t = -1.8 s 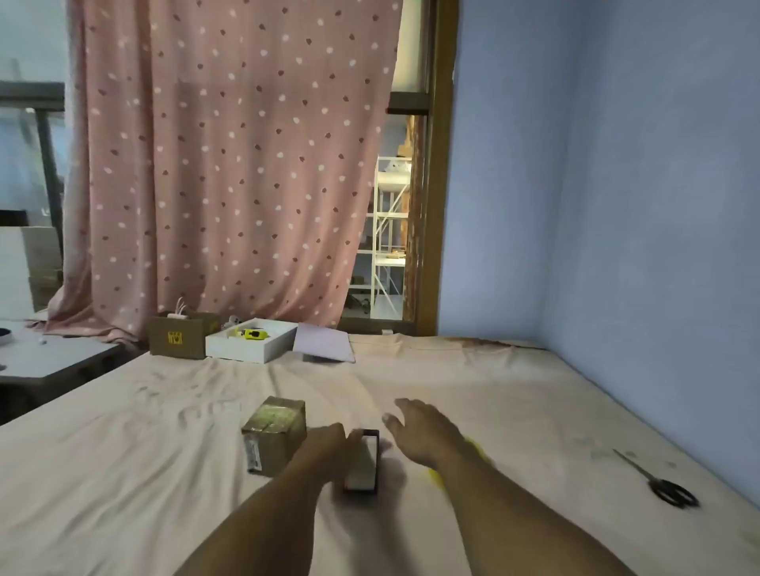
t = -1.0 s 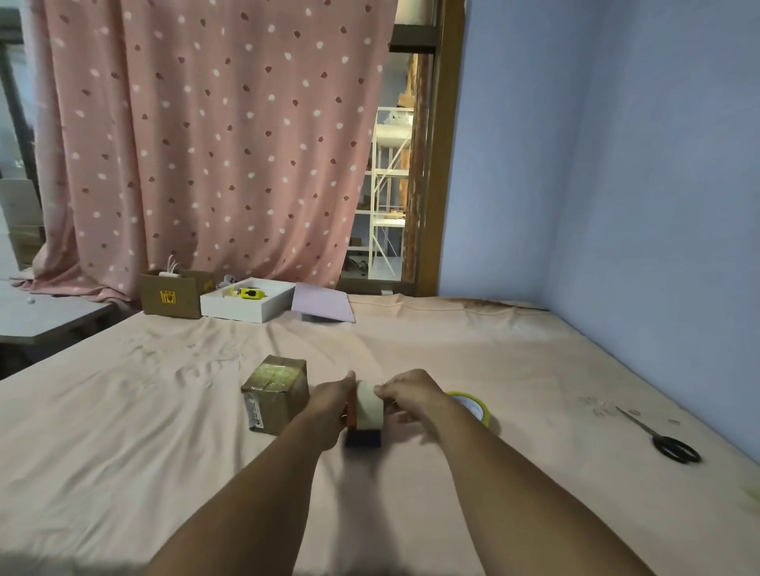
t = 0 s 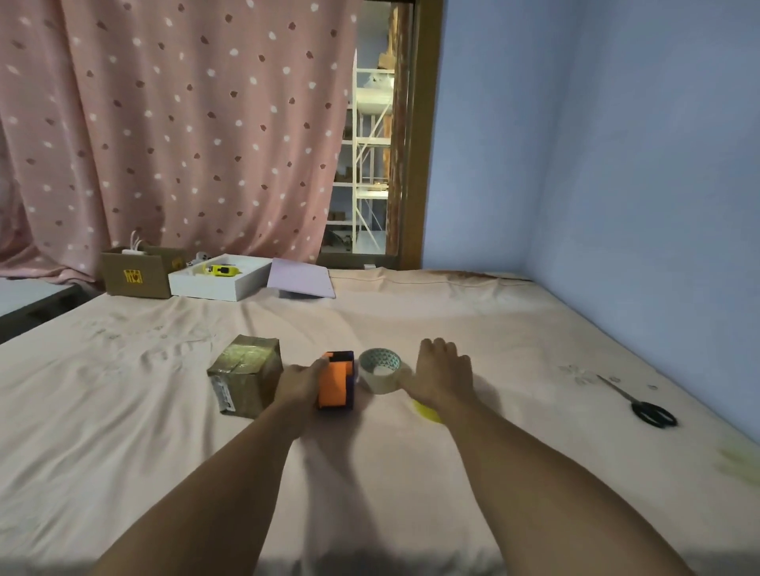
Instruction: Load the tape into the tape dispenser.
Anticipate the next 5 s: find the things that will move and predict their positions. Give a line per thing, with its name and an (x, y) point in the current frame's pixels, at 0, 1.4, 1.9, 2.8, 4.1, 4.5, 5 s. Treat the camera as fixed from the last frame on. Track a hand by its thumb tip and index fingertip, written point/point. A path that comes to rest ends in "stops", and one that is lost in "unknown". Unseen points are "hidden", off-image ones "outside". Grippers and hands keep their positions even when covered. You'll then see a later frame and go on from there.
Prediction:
orange and blue tape dispenser: (336, 381) (341, 398) stops
yellow tape roll: (436, 399) (395, 338) (381, 337) (382, 344) (385, 346) (393, 352) (392, 365)
left hand: (326, 356)/(322, 378) (401, 304)/(388, 320) (369, 295)/(378, 318) (372, 319)/(382, 328) (393, 353)/(389, 336) (397, 347)/(395, 340) (395, 349)/(394, 325)
right hand: (401, 371)/(423, 354) (388, 343)/(409, 304) (389, 317)/(389, 314) (402, 322)/(400, 327) (393, 319)/(403, 320) (402, 312)/(409, 307) (404, 310)/(394, 315)

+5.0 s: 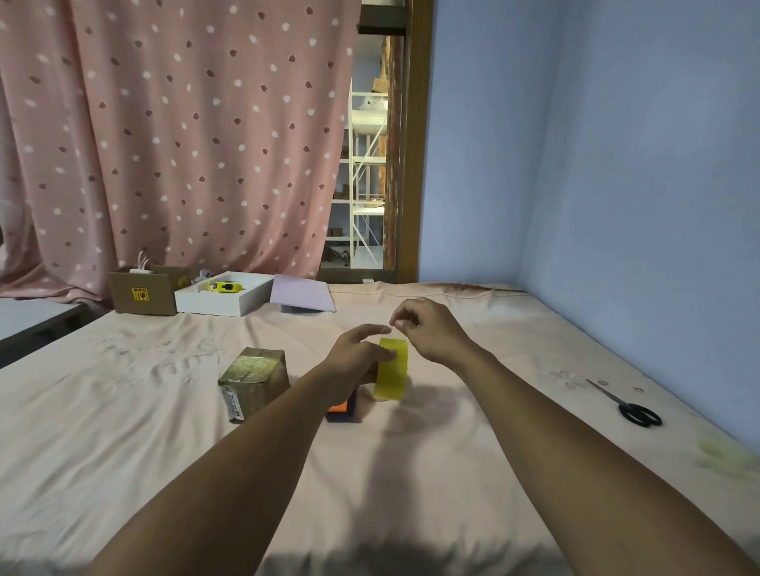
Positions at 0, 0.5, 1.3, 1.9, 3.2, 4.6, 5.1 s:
orange and blue tape dispenser: (342, 404) (342, 404) (342, 404) (340, 395) (345, 371) (352, 398) (354, 406)
yellow tape roll: (391, 368) (384, 376) (384, 379) (395, 367) (365, 377) (353, 413) (354, 431)
left hand: (394, 356)/(392, 333) (389, 335)/(395, 340) (384, 347)/(387, 339) (348, 359)/(354, 367) (338, 376)/(336, 367) (370, 419)/(370, 414) (371, 411)/(367, 438)
right hand: (401, 320)/(392, 324) (393, 323)/(393, 317) (378, 332)/(383, 333) (383, 319)/(392, 321) (357, 332)/(364, 341) (348, 356)/(358, 356) (352, 383)/(364, 381)

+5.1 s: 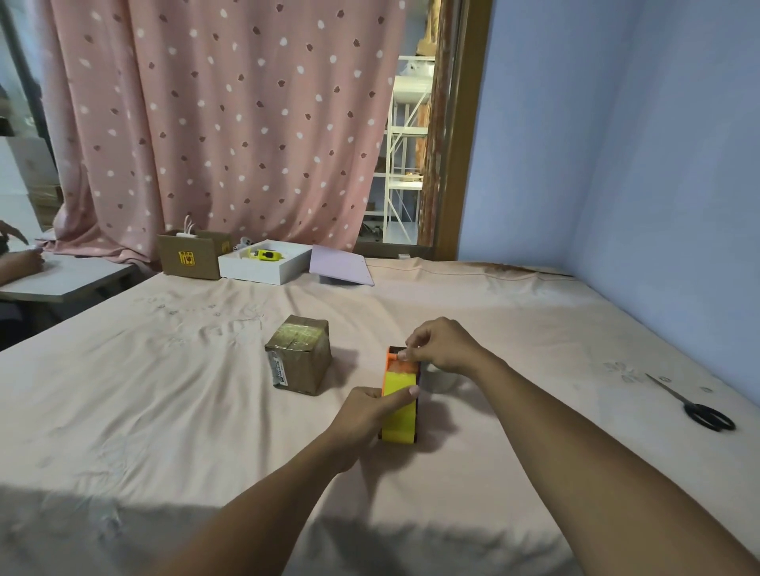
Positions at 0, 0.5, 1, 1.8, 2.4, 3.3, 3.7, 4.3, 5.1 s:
orange and blue tape dispenser: (401, 382) (408, 391) (405, 392) (403, 393) (411, 405) (413, 406) (413, 409) (406, 405) (425, 355)
yellow tape roll: (399, 407) (402, 417) (402, 420) (402, 424) (398, 436) (401, 437) (401, 447) (403, 445) (411, 399)
left hand: (421, 389)/(412, 415) (429, 409)/(421, 422) (429, 419)/(421, 430) (428, 425)/(419, 438) (418, 436)/(416, 449) (423, 433)/(419, 451) (424, 453)/(419, 465) (430, 456)/(424, 465) (441, 395)/(444, 406)
right hand: (398, 359)/(410, 358) (406, 341)/(418, 345) (404, 382)/(411, 366) (397, 368)/(407, 363) (407, 368)/(420, 372) (412, 355)/(427, 363) (418, 355)/(430, 364) (404, 381)/(406, 383) (443, 344)/(396, 369)

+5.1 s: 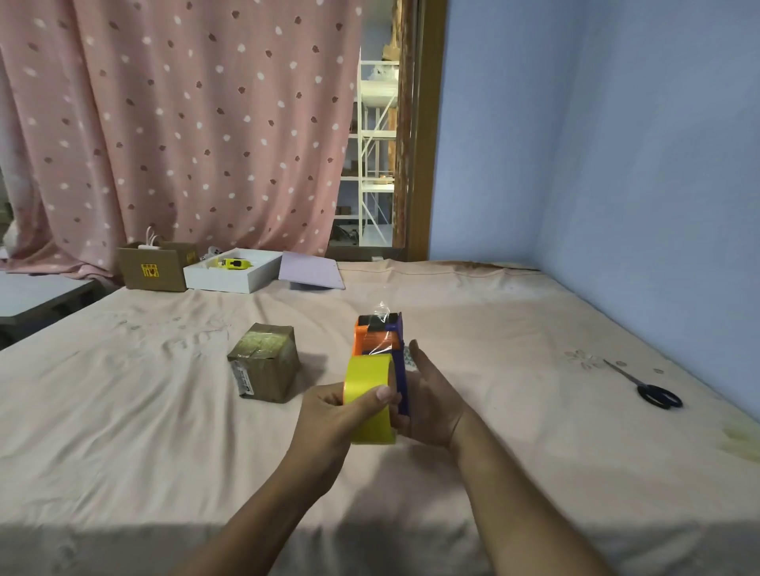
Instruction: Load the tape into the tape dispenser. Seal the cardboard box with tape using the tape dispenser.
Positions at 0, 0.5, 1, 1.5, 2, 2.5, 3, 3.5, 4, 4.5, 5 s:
small taped cardboard box: (264, 362) (264, 362) (270, 363) (298, 360) (357, 374) (357, 378) (357, 378) (357, 378) (357, 378) (357, 378) (364, 380)
orange and blue tape dispenser: (380, 355) (386, 343) (387, 307) (401, 287) (371, 315) (355, 319) (362, 323) (363, 329) (370, 330) stops
yellow tape roll: (370, 399) (375, 387) (368, 336) (395, 321) (400, 338) (388, 327) (393, 326) (393, 334) (395, 336) stops
left hand: (391, 393)/(397, 404) (396, 383)/(397, 399) (262, 334)/(259, 338) (322, 379)/(281, 360) (364, 407)/(331, 366) (306, 338)/(306, 359) (314, 351)/(322, 358) (311, 359)/(319, 369) (326, 367)/(325, 383) (299, 366)/(299, 359) (338, 356)/(324, 339)
right hand: (403, 343)/(360, 371) (373, 376)/(353, 360) (369, 337)/(359, 321) (395, 325)/(396, 309) (382, 332)/(370, 300) (369, 326)/(349, 304) (375, 327)/(354, 307) (375, 336)/(356, 315) (380, 338)/(359, 314) stops

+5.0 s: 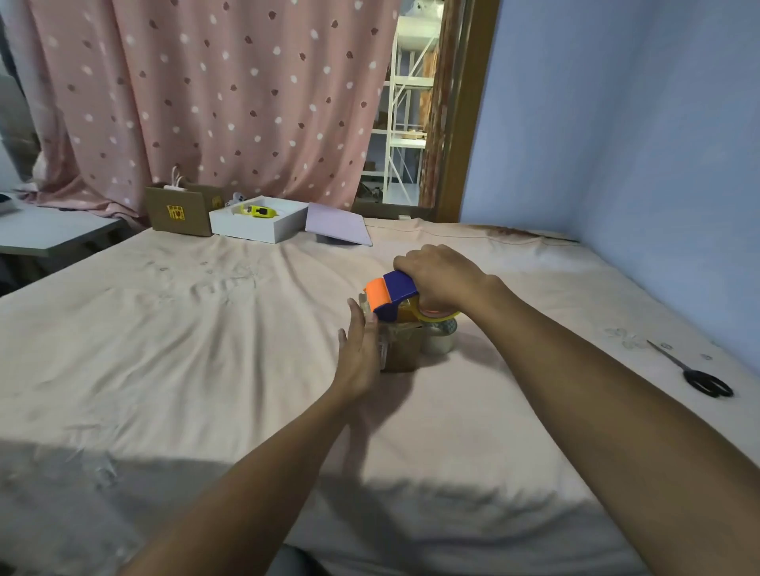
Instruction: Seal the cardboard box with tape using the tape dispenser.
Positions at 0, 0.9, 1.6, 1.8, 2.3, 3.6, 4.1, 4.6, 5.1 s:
small taped cardboard box: (395, 340) (392, 341) (388, 335) (379, 336) (383, 340) (381, 345) stops
orange and blue tape dispenser: (404, 292) (405, 292) (464, 297) (459, 302) (457, 306) (439, 316) (451, 291) (484, 317) (490, 318)
yellow tape roll: (433, 300) (436, 298) (492, 311) (489, 321) (487, 326) hidden (494, 297) (519, 344) (525, 348)
left hand: (371, 312)/(356, 294) (400, 349)/(379, 298) (397, 355)/(366, 295) (380, 362)/(361, 293) (400, 286)/(395, 295) (399, 308)/(390, 302) (393, 305)/(390, 302) (420, 318)/(435, 312) (432, 350)/(422, 345)
right hand: (418, 296)/(399, 275) (418, 289)/(398, 274) (482, 308)/(461, 284) (475, 315)/(456, 293) (472, 318)/(456, 294) (450, 302)/(442, 296) (474, 293)/(454, 274) (507, 324)/(480, 310) (519, 335)/(487, 312)

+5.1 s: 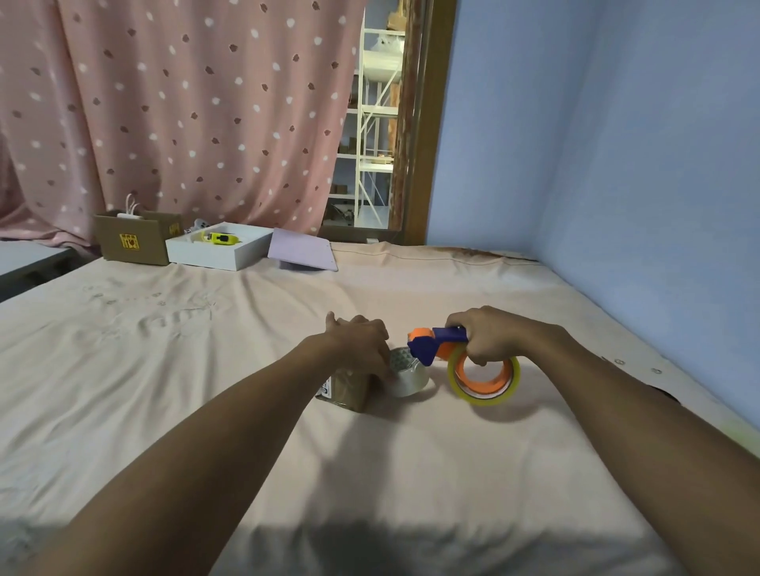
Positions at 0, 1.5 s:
small taped cardboard box: (346, 376) (293, 354)
orange and blue tape dispenser: (449, 343) (471, 345)
left hand: (393, 379)/(383, 374) (323, 335)/(322, 322)
right hand: (476, 360)/(446, 337) (465, 349)/(488, 356)

